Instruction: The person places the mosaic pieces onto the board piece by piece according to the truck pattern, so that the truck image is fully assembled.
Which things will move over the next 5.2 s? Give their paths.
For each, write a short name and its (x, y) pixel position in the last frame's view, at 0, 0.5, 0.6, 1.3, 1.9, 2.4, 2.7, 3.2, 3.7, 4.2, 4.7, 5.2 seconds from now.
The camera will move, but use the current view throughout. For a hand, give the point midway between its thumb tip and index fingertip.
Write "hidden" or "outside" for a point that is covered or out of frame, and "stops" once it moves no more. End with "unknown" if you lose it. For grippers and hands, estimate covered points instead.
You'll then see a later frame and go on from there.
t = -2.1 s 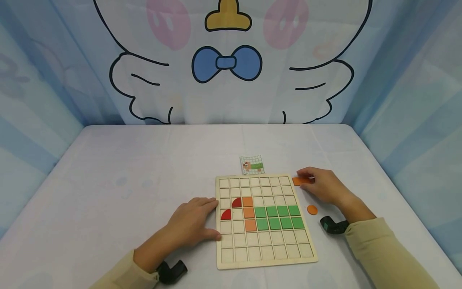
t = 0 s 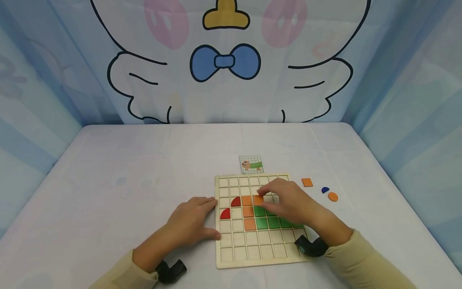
orange square tile: (258, 200) (242, 211) (239, 213) (229, 222) (227, 225) stops
right hand: (261, 198) (244, 208) (241, 210) (230, 220) (228, 223) (228, 224) (228, 225) (227, 224) (226, 222) (237, 208) (281, 186) (301, 181)

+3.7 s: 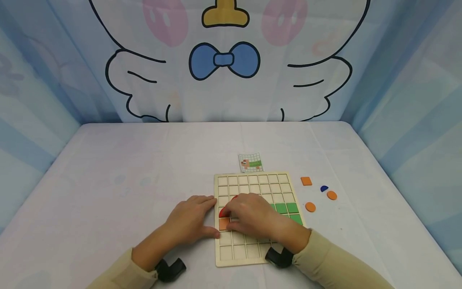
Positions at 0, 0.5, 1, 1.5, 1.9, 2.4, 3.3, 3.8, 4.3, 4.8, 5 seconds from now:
orange square tile: (306, 181) (306, 181) (306, 181) (306, 181) (306, 181) (306, 184) (277, 197) (254, 208) (241, 217) (238, 221) (237, 222)
right hand: (226, 220) (237, 207) (281, 185) (301, 180) (306, 180) (306, 182) (277, 196) (255, 206) (242, 216) (239, 218) (239, 218)

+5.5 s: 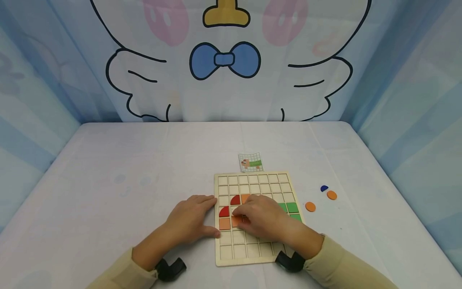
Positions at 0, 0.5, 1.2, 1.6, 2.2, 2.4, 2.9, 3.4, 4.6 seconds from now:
right hand: (238, 219) (238, 220) (238, 220) (237, 221) (237, 220) (237, 220) (244, 215) (281, 192) (323, 190)

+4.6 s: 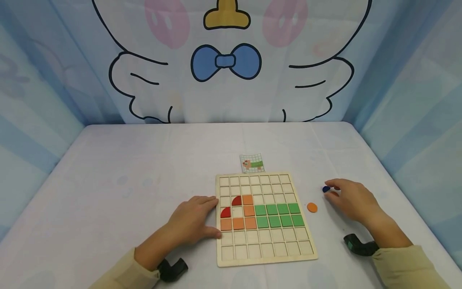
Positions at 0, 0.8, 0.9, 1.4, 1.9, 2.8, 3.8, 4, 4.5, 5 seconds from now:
blue semicircle tile: (326, 189) (314, 191) (312, 190) (307, 189) (307, 188) (275, 189) (245, 202) (242, 205) (237, 209) (237, 212)
right hand: (325, 190) (314, 191) (312, 191) (305, 187) (303, 188) (271, 190) (241, 204) (238, 206) (234, 209) (238, 207)

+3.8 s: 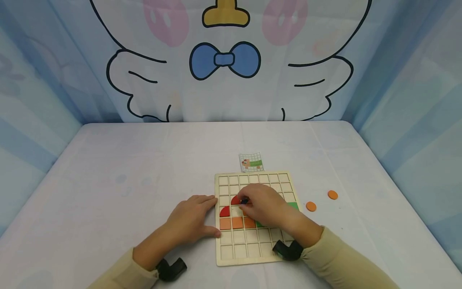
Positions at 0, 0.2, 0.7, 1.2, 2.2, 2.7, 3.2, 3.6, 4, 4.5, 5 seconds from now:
blue semicircle tile: (244, 201) (240, 204) (236, 208) (236, 211) stops
right hand: (240, 203) (237, 205) (233, 209) (237, 207) (237, 209) (238, 210) (238, 210) (248, 199) (270, 193) (288, 194) (301, 201)

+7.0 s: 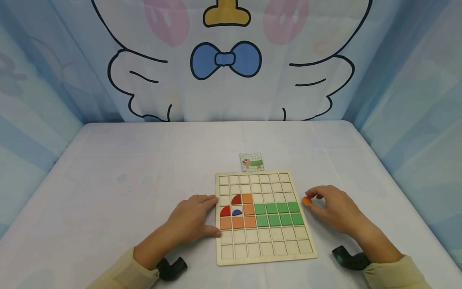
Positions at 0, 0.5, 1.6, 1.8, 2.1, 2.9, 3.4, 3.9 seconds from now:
orange circle tile: (307, 201) (293, 201) (256, 218) (251, 223) (247, 228) (242, 233) (239, 236) (239, 236)
right hand: (306, 200) (293, 200) (257, 216) (251, 221) (246, 226) (241, 232) (239, 233) (238, 234)

